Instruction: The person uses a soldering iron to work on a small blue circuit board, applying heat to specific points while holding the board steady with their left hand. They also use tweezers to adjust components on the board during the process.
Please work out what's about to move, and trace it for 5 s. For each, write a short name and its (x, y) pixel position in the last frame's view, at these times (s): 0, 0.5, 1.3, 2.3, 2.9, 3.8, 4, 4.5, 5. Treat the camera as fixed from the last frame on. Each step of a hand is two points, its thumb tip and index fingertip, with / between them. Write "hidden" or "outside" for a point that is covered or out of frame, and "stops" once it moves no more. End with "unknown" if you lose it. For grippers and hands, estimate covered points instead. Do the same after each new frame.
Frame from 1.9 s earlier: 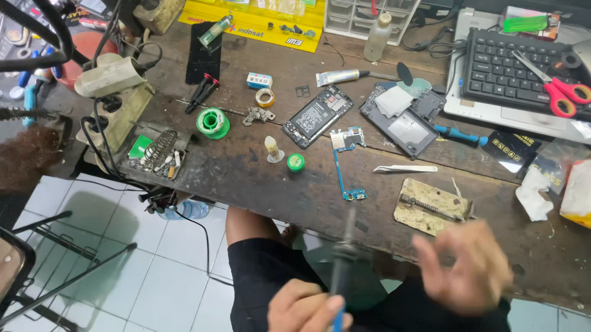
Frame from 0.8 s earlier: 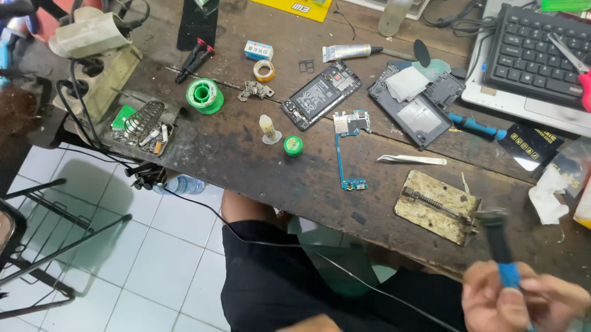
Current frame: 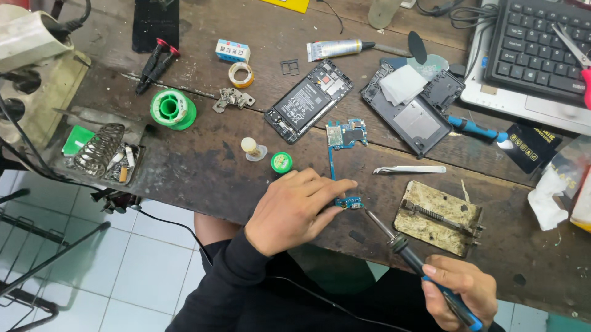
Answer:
blue and black soldering iron: (415, 263) (411, 263) (407, 264) stops
right hand: (425, 273)/(424, 265) (420, 275)/(418, 269) (416, 278)/(414, 270) (414, 277)/(414, 271) (418, 277)/(416, 270) (418, 276)/(415, 268) (415, 276)/(413, 269) (404, 281)/(403, 272) (409, 281)/(409, 273)

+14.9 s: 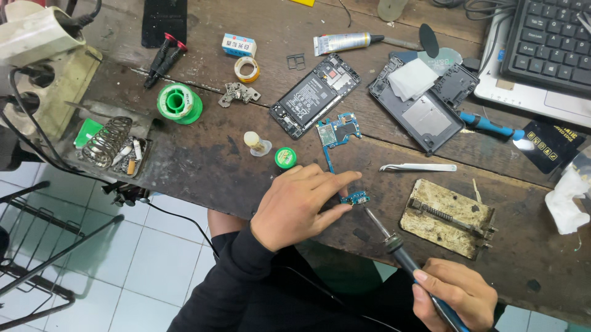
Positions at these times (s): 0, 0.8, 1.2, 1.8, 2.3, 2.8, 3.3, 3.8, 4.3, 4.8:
blue and black soldering iron: (411, 267) (405, 263) (404, 263) (404, 265) (410, 266) (444, 260) (444, 258) (446, 254) (465, 255) (444, 268)
blue circuit board: (329, 160) (329, 160) (328, 160) (328, 160) (329, 160) (345, 171) (353, 190) (360, 191) (355, 177) (329, 199)
left hand: (350, 206)/(358, 175) (350, 206)/(357, 175) (349, 206)/(357, 175) (349, 206)/(357, 174) (350, 205)/(357, 175) (373, 216)/(381, 185) (336, 177)/(343, 169) (344, 171)/(340, 179) (333, 172)/(333, 179) (312, 205)/(312, 207)
right hand: (415, 281)/(415, 272) (411, 280)/(410, 270) (410, 280)/(409, 272) (408, 280)/(407, 270) (415, 283)/(415, 274) (452, 281)/(460, 264) (454, 281)/(463, 263) (454, 277)/(461, 261) (474, 279)/(486, 267) (461, 289)/(462, 277)

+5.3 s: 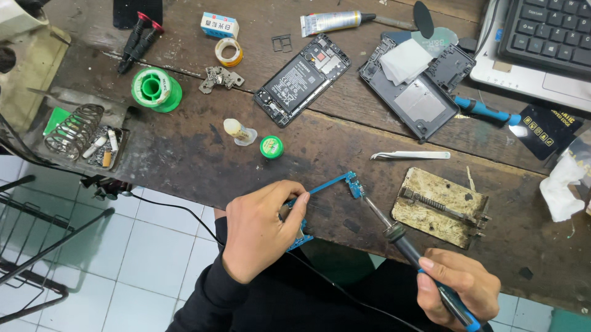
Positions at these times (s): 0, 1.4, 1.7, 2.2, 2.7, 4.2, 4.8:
blue and black soldering iron: (413, 254) (411, 250) (410, 249) (410, 249) (421, 248) (509, 248) (498, 243)
blue circuit board: (318, 189) (319, 192) (318, 192) (319, 193) (320, 192) hidden (339, 169)
curved silver tweezers: (411, 155) (411, 155) (411, 155) (411, 155) (411, 155) (420, 155) (393, 139)
left hand: (301, 193)/(302, 200) (303, 197)/(303, 203) (304, 197)/(304, 203) (304, 199)/(305, 204) (302, 197)/(303, 203) (392, 142)/(397, 165) (383, 146)/(394, 108)
right hand: (423, 272)/(421, 261) (419, 265)/(420, 253) (420, 264)/(421, 251) (421, 262)/(422, 248) (432, 266)/(435, 251) (520, 282)/(513, 262) (505, 272)/(499, 257)

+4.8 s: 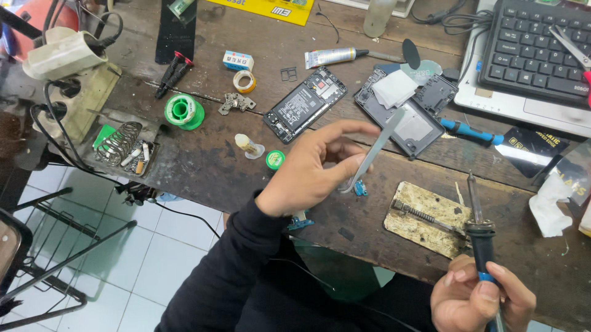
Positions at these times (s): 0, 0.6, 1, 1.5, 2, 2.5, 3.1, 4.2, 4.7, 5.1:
blue and black soldering iron: (484, 253) (429, 258) (395, 262) (427, 261) (432, 260) (439, 259) (440, 263) (460, 200) (484, 196) (450, 229)
curved silver tweezers: (374, 152) (328, 161) (327, 177) (327, 184) (305, 188) (316, 194) (337, 202) (329, 196) stops
stained metal circuit board holder with spring clamp: (428, 219) (428, 219) (428, 219) (428, 219) (428, 219) (428, 219) (428, 219) (432, 216) (452, 201) (454, 200)
left hand: (366, 158)/(375, 127) (335, 173)/(335, 162) (333, 187)/(331, 178) (324, 196)/(331, 156) (312, 183)/(308, 163) (311, 204)/(313, 198) (323, 210)/(327, 198) (319, 199)/(324, 194) stops
right hand: (488, 280)/(486, 267) (434, 284)/(438, 269) (400, 281)/(396, 270) (438, 282)/(436, 270) (445, 281)/(445, 268) (452, 280)/(451, 268) (457, 281)/(452, 268) (434, 222)/(450, 215) (457, 207)/(469, 212) (472, 257)/(478, 239)

